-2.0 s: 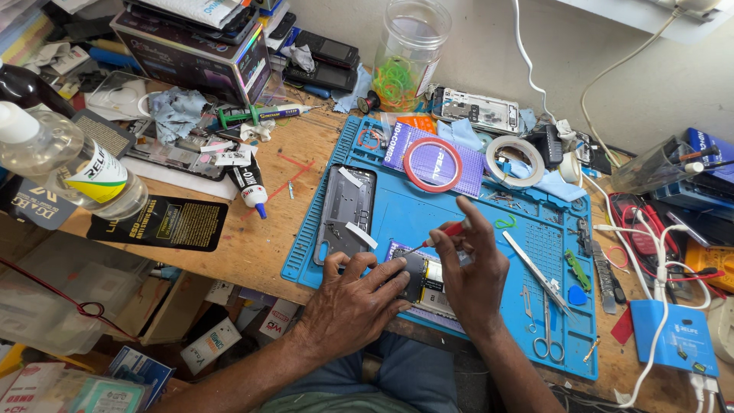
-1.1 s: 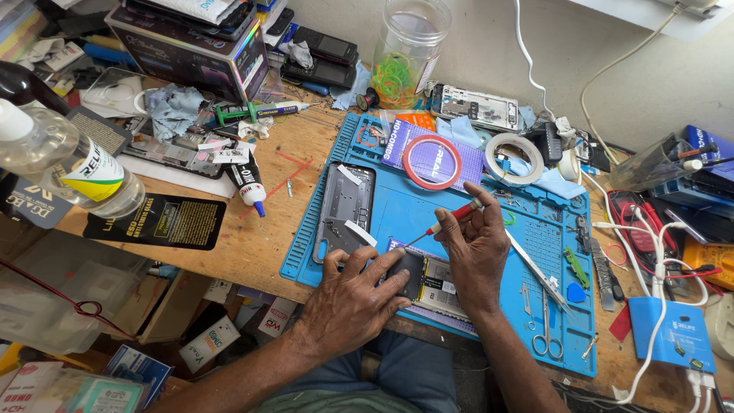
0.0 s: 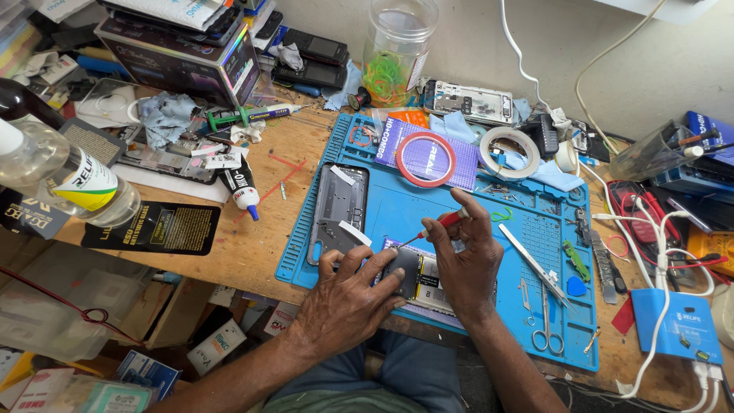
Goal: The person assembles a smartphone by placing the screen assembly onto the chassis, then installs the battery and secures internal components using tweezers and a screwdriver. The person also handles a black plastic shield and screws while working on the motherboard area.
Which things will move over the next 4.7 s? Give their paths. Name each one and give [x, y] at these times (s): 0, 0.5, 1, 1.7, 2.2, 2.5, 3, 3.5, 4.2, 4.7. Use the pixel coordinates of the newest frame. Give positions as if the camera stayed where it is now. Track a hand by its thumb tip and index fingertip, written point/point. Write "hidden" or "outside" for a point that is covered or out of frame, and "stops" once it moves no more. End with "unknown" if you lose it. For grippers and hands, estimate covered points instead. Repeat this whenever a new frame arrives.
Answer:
red-handled precision screwdriver: [434, 228] [417, 226] [409, 229] [407, 232] [409, 227] [418, 182] [372, 174] [518, 206] [553, 286] [551, 285]
left hand: [401, 305]/[397, 274] [400, 311]/[396, 271] [397, 330]/[404, 273] [397, 341]/[398, 279] [405, 340]/[404, 274] [410, 340]/[405, 276] [414, 345]/[408, 284] [416, 331]/[418, 276] [470, 342]/[477, 290] [467, 332]/[479, 289]
right hand: [426, 225]/[454, 191] [400, 231]/[406, 198] [408, 228]/[404, 200] [395, 241]/[394, 204] [408, 235]/[409, 197] [419, 189]/[430, 152] [375, 172]/[379, 142] [519, 207]/[550, 181] [558, 275]/[589, 265] [554, 277]/[587, 264]

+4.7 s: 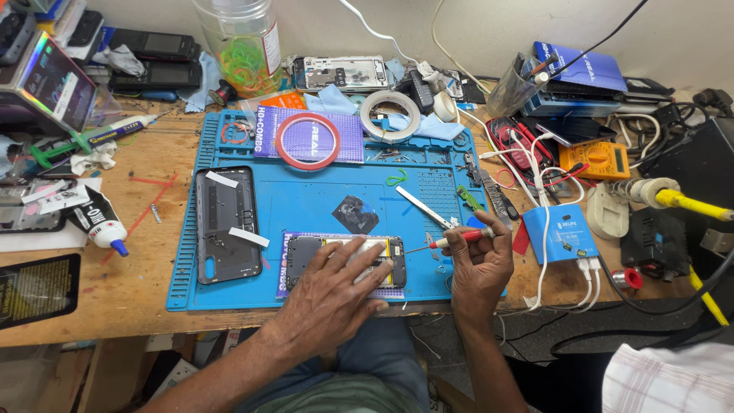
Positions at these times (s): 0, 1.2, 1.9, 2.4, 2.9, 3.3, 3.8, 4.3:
red-handled precision screwdriver: [450, 241] [444, 242] [445, 242] [410, 245] [407, 243] [401, 242] [413, 242] [436, 222]
left hand: [384, 307]/[387, 263] [374, 299]/[396, 252] [377, 299]/[389, 247] [373, 294]/[384, 251] [370, 297]/[384, 252] [370, 295]/[383, 251] [374, 291]/[384, 249] [361, 297]/[381, 260]
right hand: [449, 232]/[475, 213] [446, 230]/[471, 211] [447, 233]/[474, 213] [410, 249]/[414, 216] [403, 243]/[410, 212] [402, 244]/[408, 210] [403, 244]/[415, 208] [429, 215]/[454, 181]

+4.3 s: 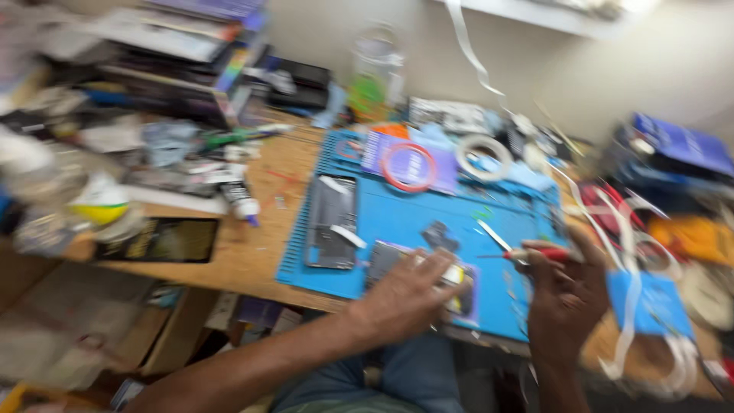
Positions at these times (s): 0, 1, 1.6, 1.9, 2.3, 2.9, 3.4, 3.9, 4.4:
red-handled precision screwdriver: [530, 255] [362, 188] [533, 292] [534, 302] [528, 291] [526, 291] [526, 293] [510, 285] [503, 282]
left hand: [439, 312]/[467, 280] [425, 340]/[401, 329] [454, 313]/[461, 287] [462, 308]/[465, 283] [456, 309]/[461, 283] [456, 308]/[460, 284] [454, 310]/[461, 285] [446, 310]/[460, 283] [439, 304]/[459, 284]
right hand: [524, 247]/[555, 220] [364, 186]/[368, 161] [547, 290]/[582, 271] [543, 308]/[582, 290] [537, 283]/[567, 273] [536, 284]/[564, 274] [534, 288]/[565, 275] [496, 287]/[509, 262] [494, 286]/[508, 257]

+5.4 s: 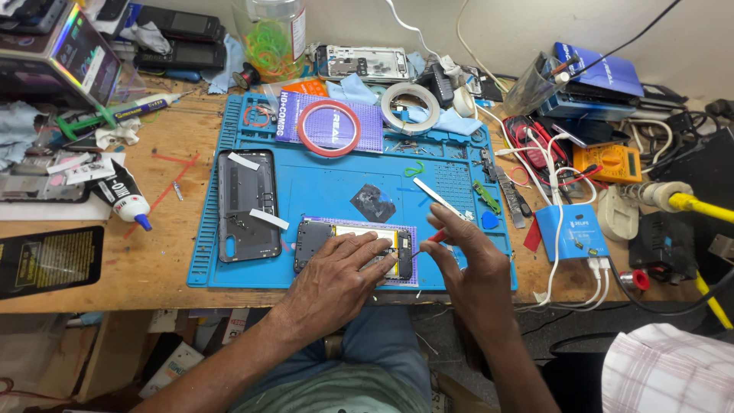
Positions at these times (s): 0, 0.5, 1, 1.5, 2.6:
red-handled precision screwdriver: [434, 240] [431, 240] [340, 170] [263, 155] [349, 242]
left hand: [375, 279]/[393, 253] [375, 280]/[394, 254] [313, 260]/[314, 239] [207, 244]/[206, 229] [302, 280]/[303, 252]
right hand: [423, 247]/[438, 212] [428, 251]/[442, 217] [348, 170]/[362, 130] [262, 151]/[259, 118] [354, 242]/[368, 204]

